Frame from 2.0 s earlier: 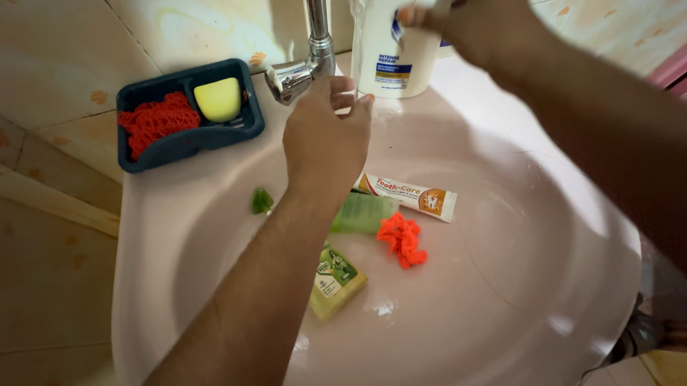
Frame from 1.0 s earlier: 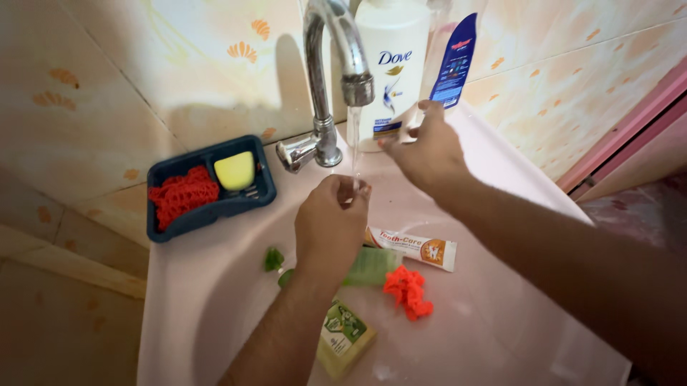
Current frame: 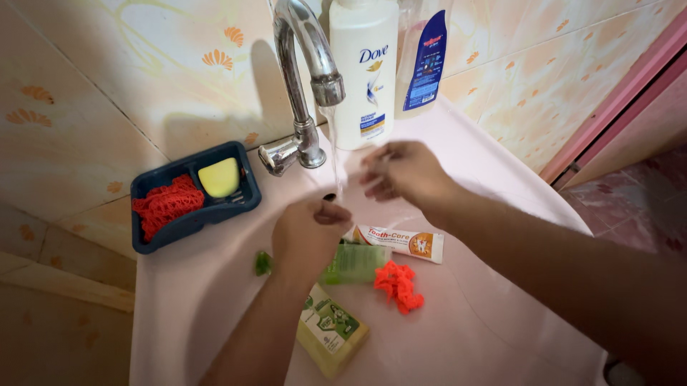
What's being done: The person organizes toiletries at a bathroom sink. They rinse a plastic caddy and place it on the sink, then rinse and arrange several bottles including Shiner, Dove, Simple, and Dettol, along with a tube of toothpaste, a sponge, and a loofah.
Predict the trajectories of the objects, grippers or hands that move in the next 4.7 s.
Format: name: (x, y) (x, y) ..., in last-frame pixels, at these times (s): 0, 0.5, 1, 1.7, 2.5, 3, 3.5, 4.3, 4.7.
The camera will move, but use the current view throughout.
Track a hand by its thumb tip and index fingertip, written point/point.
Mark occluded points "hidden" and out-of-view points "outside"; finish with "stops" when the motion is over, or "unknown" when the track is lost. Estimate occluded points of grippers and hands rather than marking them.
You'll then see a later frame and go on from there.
green Simple face wash tube: (352, 264) (352, 264) (343, 270) (350, 247) (357, 207) (356, 195) (348, 200) (362, 200) (355, 215)
left hand: (346, 221)/(343, 218) (314, 260)/(316, 248) (318, 281)/(273, 272) (308, 234)/(278, 237) (331, 151)/(319, 150) (311, 144)/(332, 142) (322, 185)/(362, 198) (335, 203)/(369, 215) (317, 209)/(354, 210)
right hand: (370, 164)/(370, 159) (371, 245)/(365, 230) (380, 302)/(370, 248) (375, 216)/(354, 237) (346, 208)/(341, 205) (344, 190)/(336, 182) (356, 175)/(344, 179) (357, 173)/(345, 177) (342, 201)/(355, 156)

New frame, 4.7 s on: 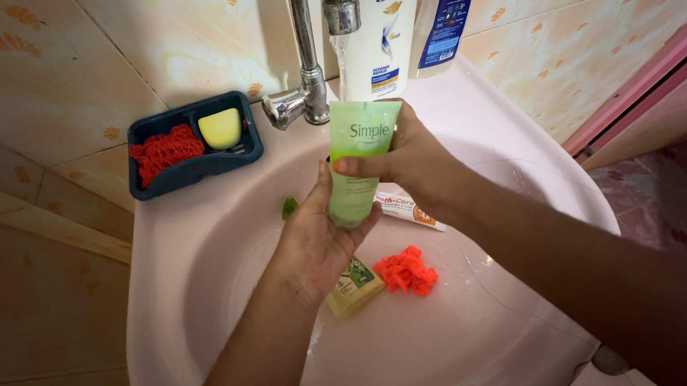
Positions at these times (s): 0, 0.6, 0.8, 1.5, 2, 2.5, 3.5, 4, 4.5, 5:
green Simple face wash tube: (359, 159) (351, 178) (353, 177) (371, 176) (376, 173) (382, 175) (363, 174) (419, 142) (470, 74) (476, 64)
left hand: (318, 166)/(357, 170) (328, 151)/(365, 176) (309, 165)/(358, 181) (345, 132)/(339, 148) (326, 119)/(334, 138) (328, 118)/(338, 133) (402, 229)/(374, 202) (420, 196)/(400, 178) (457, 134)/(434, 114) (467, 120)/(453, 105)
right hand: (344, 155)/(360, 112) (346, 139)/(340, 146) (344, 159)/(338, 141) (358, 118)/(352, 131) (369, 107)/(361, 120) (366, 119)/(362, 132) (354, 193)/(341, 160) (408, 164)/(407, 128) (457, 98)/(460, 52) (463, 104)/(473, 54)

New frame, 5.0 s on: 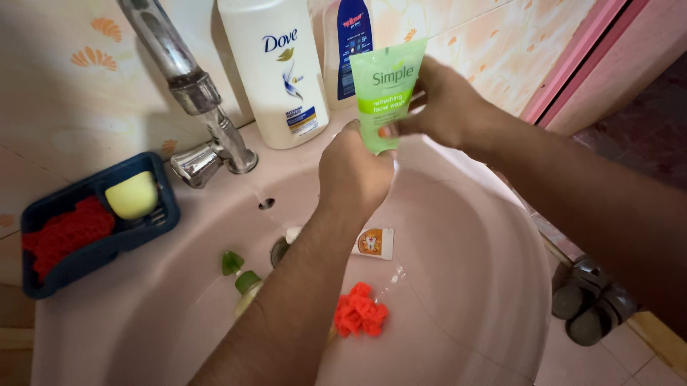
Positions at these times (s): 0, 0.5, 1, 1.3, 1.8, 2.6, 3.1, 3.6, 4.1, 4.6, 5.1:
green Simple face wash tube: (384, 96) (380, 69) (374, 65) (370, 63) (364, 69) stops
yellow Dettol pump bottle: (248, 298) (248, 298) (248, 298) (248, 298) (248, 298) (296, 321) (283, 278) (304, 270) (293, 258) (298, 271) (310, 263)
left hand: (392, 147)/(377, 134) (394, 128)/(362, 101) (381, 122)/(349, 94) (374, 118)/(363, 105) (288, 177)/(293, 164) (301, 280)/(265, 289) (302, 249)/(284, 225) (304, 237)/(263, 203) (280, 213)/(259, 194) (274, 167)/(250, 166) (263, 176)/(264, 169)
right hand: (385, 133)/(386, 82) (389, 123)/(396, 86) (380, 118)/(388, 81) (378, 115)/(391, 74) (303, 174)/(307, 171) (280, 217)/(266, 227) (236, 209)/(246, 221) (272, 199)/(280, 193) (282, 183)/(273, 182) (288, 250)/(274, 216) (291, 244)/(284, 213)

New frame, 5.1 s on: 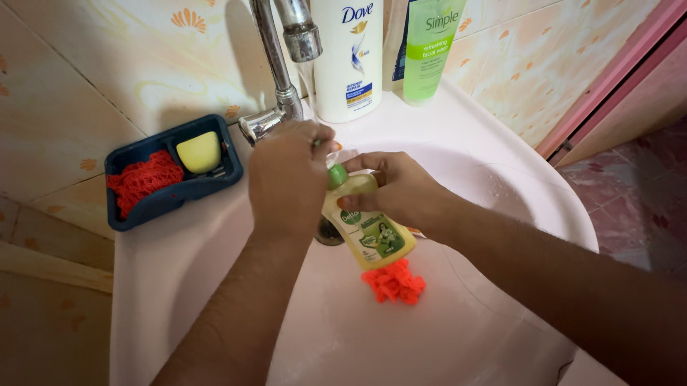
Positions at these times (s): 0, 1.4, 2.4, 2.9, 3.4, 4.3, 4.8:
yellow Dettol pump bottle: (366, 219) (363, 219) (342, 183) (329, 181) (322, 177) (331, 159) (348, 151)
left hand: (323, 141)/(324, 134) (305, 128)/(312, 125) (348, 196)/(352, 189) (353, 203)/(347, 194) (346, 187)/(342, 186) (337, 202)/(345, 204) (330, 192)/(335, 186)
right hand: (342, 206)/(335, 179) (343, 198)/(340, 175) (339, 150)/(333, 139) (317, 171)/(315, 144) (309, 179)/(324, 130) (324, 165)/(325, 118) (341, 142)/(367, 104)

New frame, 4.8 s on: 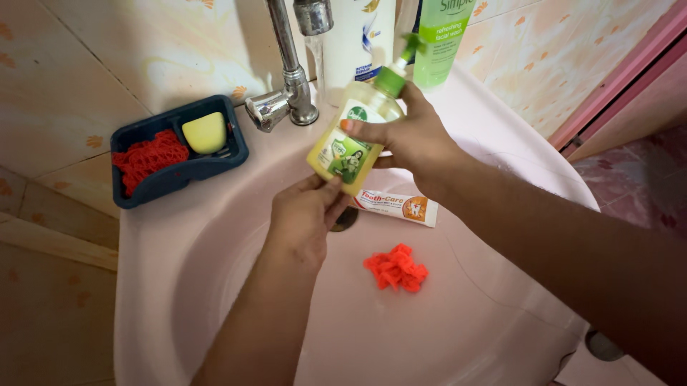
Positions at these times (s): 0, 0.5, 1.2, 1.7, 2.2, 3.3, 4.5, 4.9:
yellow Dettol pump bottle: (356, 133) (345, 148) (365, 109) (368, 106) (360, 122) (344, 197) (347, 176) (373, 131)
left hand: (335, 178)/(340, 171) (341, 186)/(343, 195) (307, 157)/(327, 158) (323, 119)/(334, 126) (303, 134)/(333, 144) (361, 221)/(342, 190) (355, 195)/(344, 166) (370, 172)/(355, 150)
right hand: (348, 125)/(375, 87) (338, 149)/(348, 107) (379, 84)/(383, 90) (396, 78)/(384, 86) (362, 109)/(366, 87) (327, 141)/(312, 116) (353, 194)/(340, 159) (386, 132)/(393, 95)

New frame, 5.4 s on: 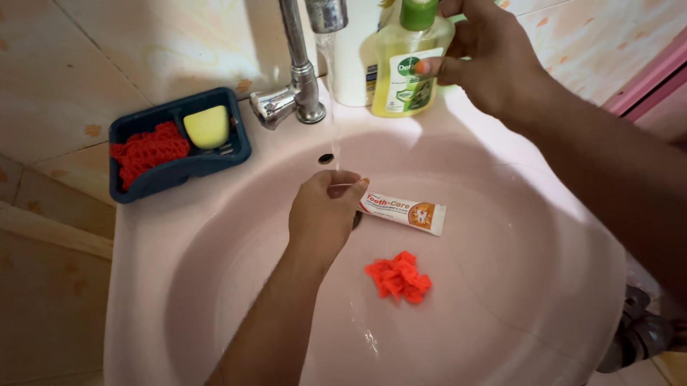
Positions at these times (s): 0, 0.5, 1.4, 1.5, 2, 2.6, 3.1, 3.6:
white and orange toothpaste tube: (397, 210) (397, 210) (397, 210) (397, 210) (397, 210) (397, 210) (366, 220) (376, 223)
left hand: (363, 182)/(356, 185) (362, 182)/(357, 185) (359, 171)/(357, 172) (359, 175)/(357, 175) (359, 171)/(357, 173) (337, 216)/(332, 203) (327, 211)/(300, 210) (341, 156)/(340, 164)
right hand: (422, 67)/(439, 22) (427, 71)/(443, 19) (471, 74)/(532, 1) (467, 96)/(516, 17) (442, 89)/(479, 51) (409, 167)/(415, 163) (376, 240)/(380, 212) (368, 203)/(363, 201)

